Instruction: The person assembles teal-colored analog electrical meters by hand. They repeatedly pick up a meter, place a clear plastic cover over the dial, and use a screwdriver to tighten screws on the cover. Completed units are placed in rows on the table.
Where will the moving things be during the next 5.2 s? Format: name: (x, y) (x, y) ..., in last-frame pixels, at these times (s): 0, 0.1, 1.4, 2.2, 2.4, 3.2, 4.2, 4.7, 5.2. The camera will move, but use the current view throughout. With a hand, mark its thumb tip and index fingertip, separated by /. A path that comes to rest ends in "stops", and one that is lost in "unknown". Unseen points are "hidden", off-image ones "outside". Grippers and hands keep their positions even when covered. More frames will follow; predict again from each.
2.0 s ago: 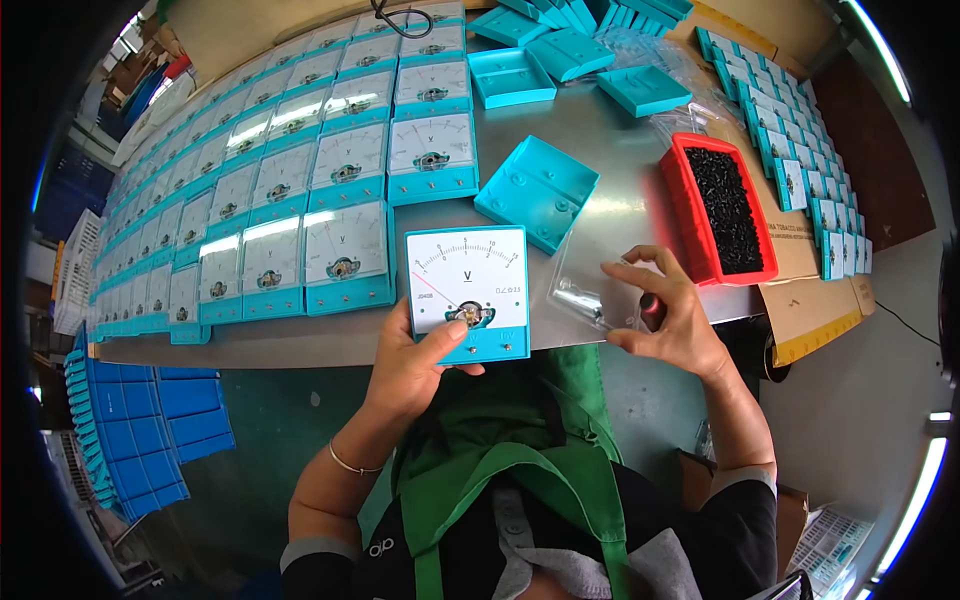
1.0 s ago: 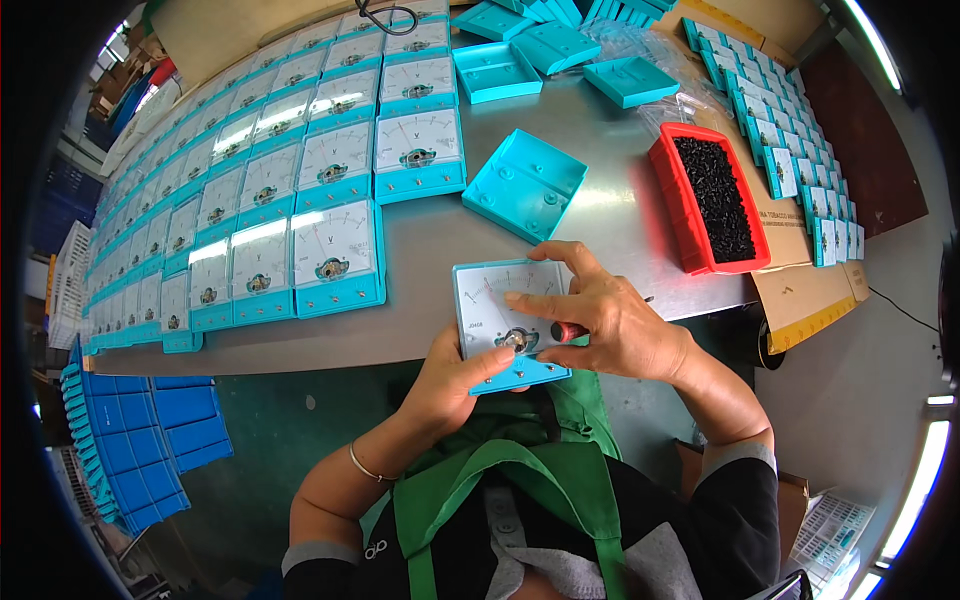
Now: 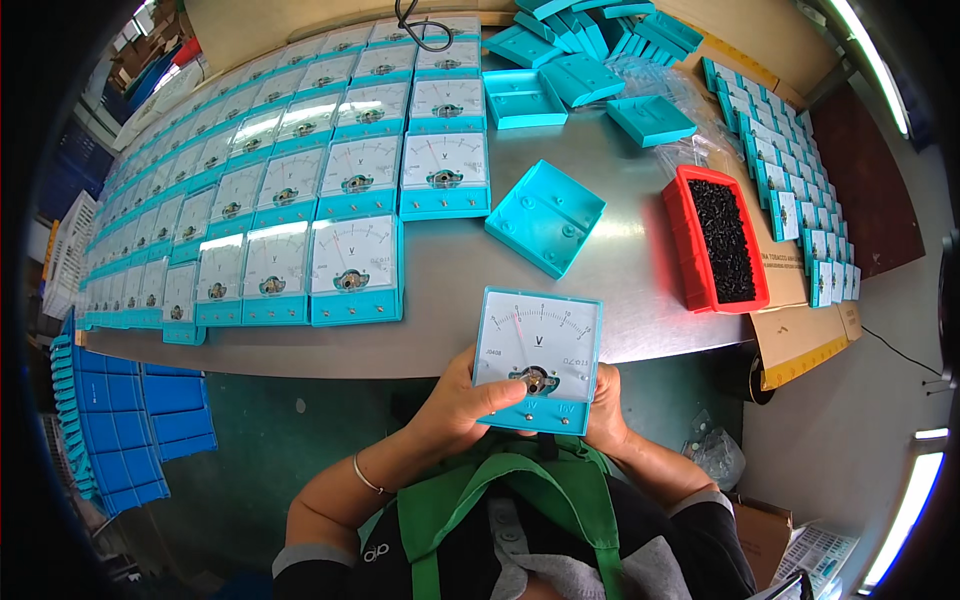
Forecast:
teal voltmeter with white dial: (537, 361) (540, 363) (463, 354) (477, 349) (476, 345) (505, 350) (504, 311) (451, 258) (447, 260)
clear plastic dial cover: (538, 345) (541, 346) (437, 339) (441, 335) (447, 329) (486, 338) (503, 300) (440, 241) (441, 246)
teal plastic back case: (546, 219) (546, 219) (573, 259) (576, 254) (536, 306) (532, 337) (513, 258) (479, 262) hidden
red-handled screwdriver: hidden hidden hidden (604, 281) (587, 322) (572, 366) (590, 292) hidden hidden
left hand: (522, 388)/(534, 347) (523, 390)/(537, 350) (452, 393)/(448, 270) (461, 360)/(463, 270) (480, 360)/(463, 265) (551, 418)/(502, 280) (514, 335)/(476, 250) (458, 325)/(476, 267) (455, 321)/(484, 266)
right hand: (537, 400)/(535, 381) (538, 402)/(537, 383) (619, 248)/(620, 231) (579, 312)/(584, 237) (569, 353)/(551, 262) (537, 422)/(537, 299) (537, 277)/(533, 273) (716, 225)/(721, 217) (779, 229)/(785, 232)

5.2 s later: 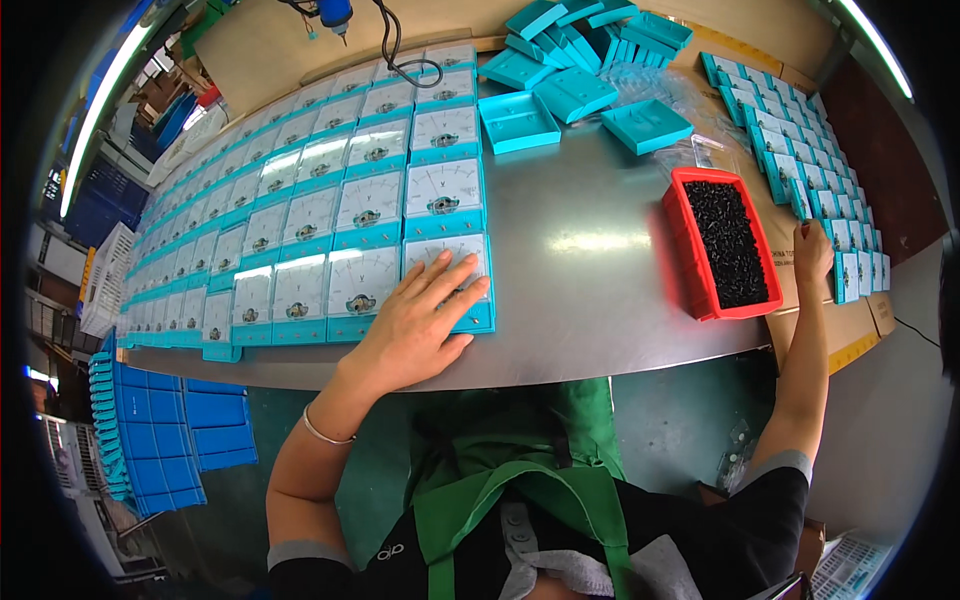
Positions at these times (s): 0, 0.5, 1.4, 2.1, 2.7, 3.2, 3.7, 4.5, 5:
teal voltmeter with white dial: (799, 201) (684, 185) (559, 346) (551, 338) (557, 360) (560, 365) (580, 400) (564, 402) (559, 401)
clear plastic dial cover: hidden hidden hidden hidden hidden (691, 115) (555, 296) (563, 315) (557, 312)
red-handled screwdriver: hidden hidden (602, 342) (586, 304) (689, 182) (731, 125) (638, 257) (723, 263) (590, 349)
left hand: (462, 337)/(484, 286) (469, 342)/(484, 281) (549, 366)/(556, 338) (549, 374)/(548, 345) (543, 396)/(550, 360) (542, 399)/(548, 367) (543, 424)/(567, 396) (536, 421)/(556, 402) (540, 421)/(549, 400)
right hand: (799, 222)/(806, 225) (716, 254)/(723, 229) (652, 299)/(635, 296) (617, 213)/(602, 228) (645, 121)/(652, 124) (701, 128)/(700, 122) (630, 269)/(633, 273) (705, 273)/(704, 262) (582, 349)/(579, 347)

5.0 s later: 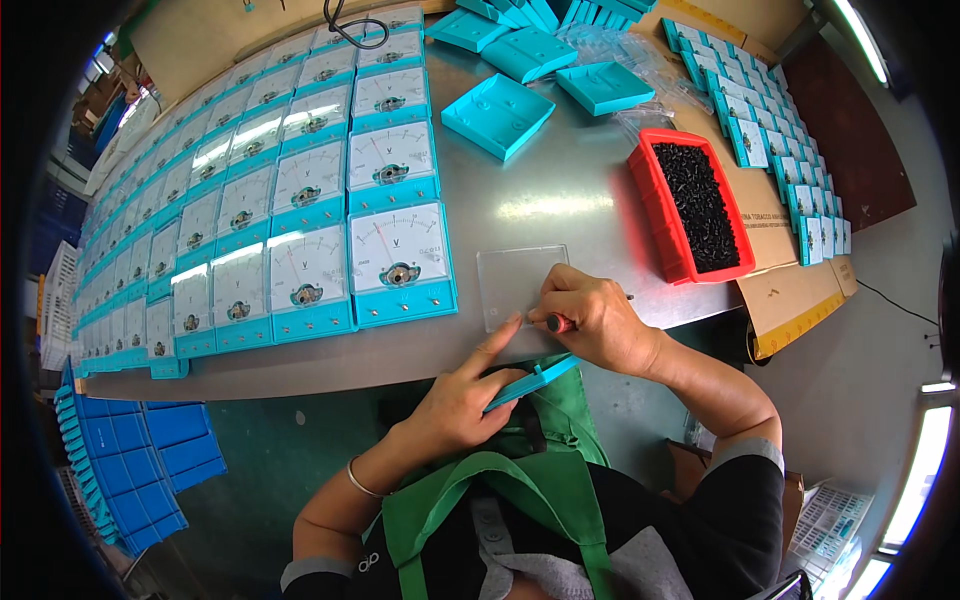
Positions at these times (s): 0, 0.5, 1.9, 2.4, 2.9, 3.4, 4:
teal voltmeter with white dial: (533, 382) (535, 378) (474, 338) (510, 324) (507, 338) (509, 339) (539, 314)
clear plastic dial cover: (522, 286) (509, 290) (535, 288) (533, 293) (508, 316) (509, 322) (536, 297)
red-handled screwdriver: (559, 322) (524, 289) (584, 301) (617, 323) (588, 329) (619, 332) (633, 301)
left hand: (513, 404)/(520, 380) (511, 405)/(522, 379) (475, 374)/(478, 340) (513, 354)/(510, 319) (488, 372)/(503, 335) (504, 373)/(512, 331) (532, 326)/(535, 298)
right hand: (550, 324)/(548, 322) (539, 311)/(531, 292) (571, 316)/(555, 266) (574, 369)/(570, 284) (556, 373)/(537, 305) (571, 352)/(569, 288) (651, 254)/(626, 250)

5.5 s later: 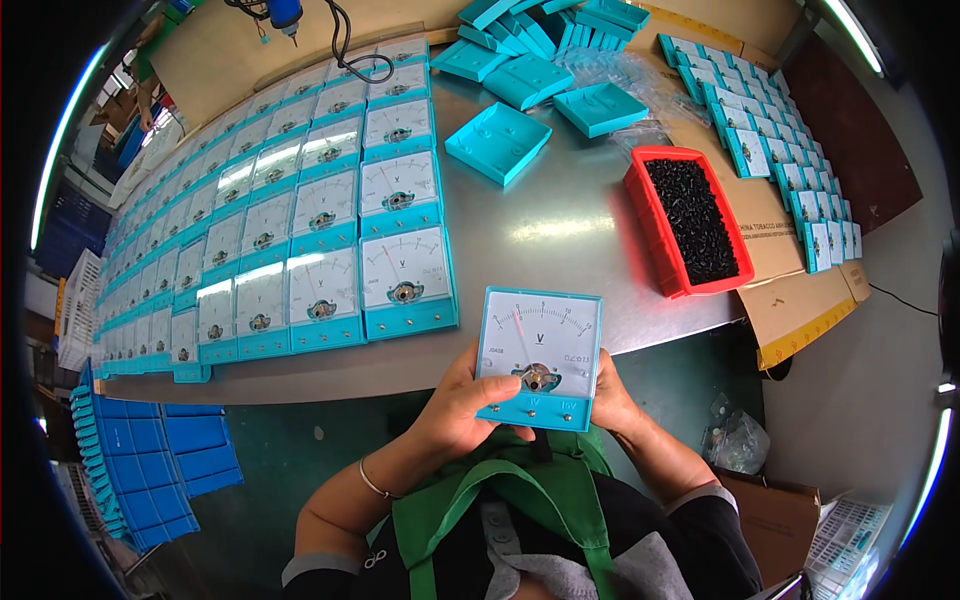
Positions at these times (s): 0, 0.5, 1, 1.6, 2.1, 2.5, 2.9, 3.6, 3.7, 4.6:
teal voltmeter with white dial: (538, 358) (531, 358) (538, 327) (482, 384) (485, 385) (501, 353) (492, 360) (530, 329) (544, 317) (480, 144)
clear plastic dial cover: (540, 342) (532, 342) (523, 324) (460, 373) (460, 374) (475, 343) (470, 347) (513, 337) (528, 325) (479, 133)
teal plastic back case: (498, 142) (498, 142) (498, 142) (501, 179) (525, 260) (558, 313) (529, 337) (551, 315) (561, 305) (497, 175)
red-handled screwdriver: hidden hidden (584, 389) (568, 321) (556, 275) (562, 304) (570, 349) (593, 391) (591, 380) hidden
left hand: (514, 383)/(527, 339) (504, 383)/(522, 338) (549, 386)/(460, 266) (492, 431)/(471, 309) (491, 434)/(479, 320) (512, 385)/(470, 271) (513, 394)/(470, 280) (561, 380)/(505, 289) (571, 380)/(540, 295) (480, 187)/(488, 130)
right hand: (541, 391)/(536, 379) (538, 397)/(529, 378) (562, 382)/(584, 367) (525, 207)/(529, 198) (532, 293)/(544, 225) (596, 318)/(544, 286) (548, 381)/(531, 295) (544, 390)/(573, 311) (556, 371)/(581, 309) (736, 174)/(748, 176)

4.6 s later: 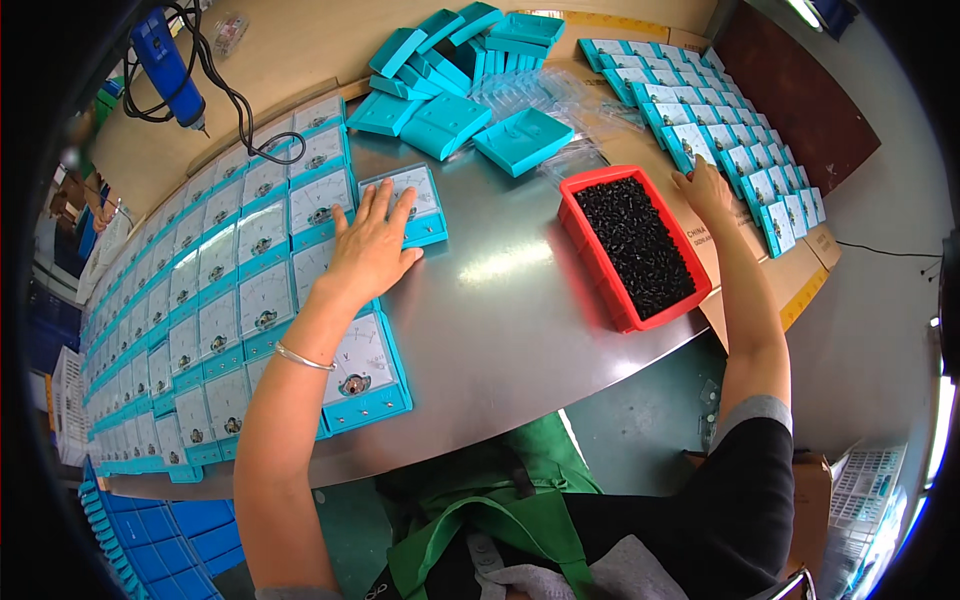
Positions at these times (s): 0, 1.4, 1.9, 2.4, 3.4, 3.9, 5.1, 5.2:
teal voltmeter with white dial: (691, 148) (491, 411) (499, 400) (506, 405) (515, 415) (549, 449) (522, 449) (518, 451)
clear plastic dial cover: hidden hidden hidden hidden (515, 86) (521, 374) (499, 367) (498, 368)
teal plastic back case: (425, 238) (407, 248) (407, 248) (407, 248) (407, 248) hidden hidden hidden
teal plastic back case: (446, 124) (446, 124) (446, 124) (436, 127) (394, 153) stops
red-handled screwdriver: hidden (533, 394) (533, 175) (547, 143) (567, 95) (478, 333) (541, 402) (536, 405)
left hand: (411, 252)/(408, 191) (490, 423)/(499, 398) (498, 429)/(494, 396) (508, 441)/(504, 397) (514, 447)/(516, 411) (516, 472)/(537, 448) (504, 471)/(518, 444) (504, 471)/(518, 444)
right hand: (679, 171)/(692, 171) (560, 366)/(542, 354) (513, 187)/(499, 179) (478, 169)/(466, 144) (525, 88)/(526, 89) (480, 349)/(474, 342) (533, 406)/(530, 398) (524, 411)/(527, 403)

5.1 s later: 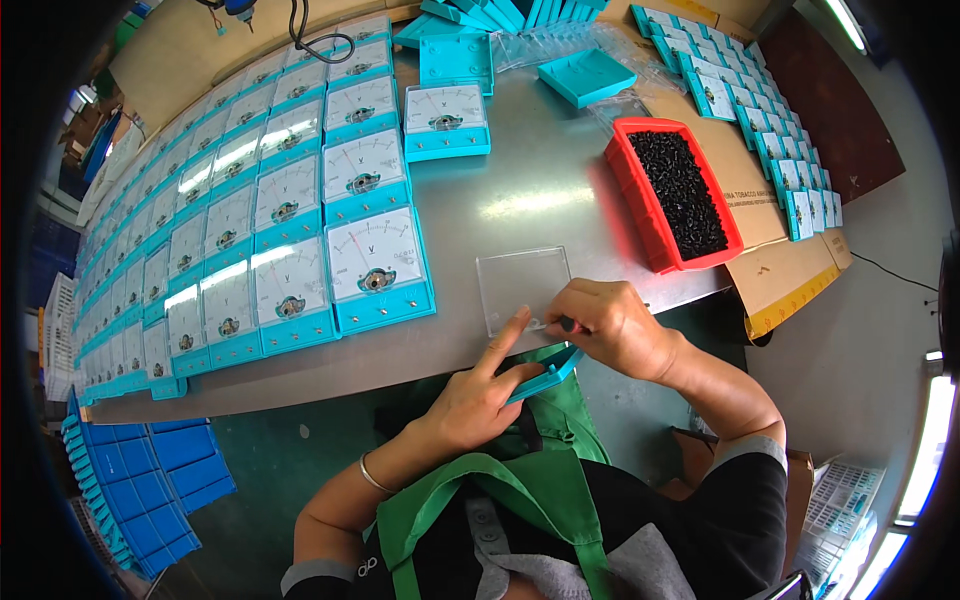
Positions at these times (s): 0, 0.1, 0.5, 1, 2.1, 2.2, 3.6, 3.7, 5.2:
teal voltmeter with white dial: (543, 375) (540, 377) (541, 377) (541, 371) (541, 377) (538, 378) (478, 337) (478, 339) (448, 318)
clear plastic dial cover: (525, 289) (523, 290) (526, 291) (519, 289) (525, 293) (523, 294) (476, 313) (476, 314) (408, 305)
red-handled screwdriver: (570, 324) (564, 329) (582, 315) (598, 293) (598, 304) (593, 320) (555, 318) (555, 322) (541, 331)
small black screw: hidden hidden (531, 324) (534, 319) (531, 317) (528, 318) (484, 344) (485, 350) hidden
left hand: (517, 401)/(535, 373) (516, 401)/(535, 373) (511, 401)/(534, 378) (509, 398)/(527, 374) (512, 401)/(533, 377) (511, 404)/(530, 380) (405, 323)/(471, 315) (409, 326)/(472, 316) (476, 368)/(385, 238)
right hand: (560, 329)/(560, 318) (549, 334)/(555, 324) (543, 334)/(555, 325) (581, 270)/(565, 251) (565, 296)/(563, 291) (561, 302)/(557, 305) (520, 374)/(501, 306) (521, 377)/(500, 309) (495, 348)/(515, 304)

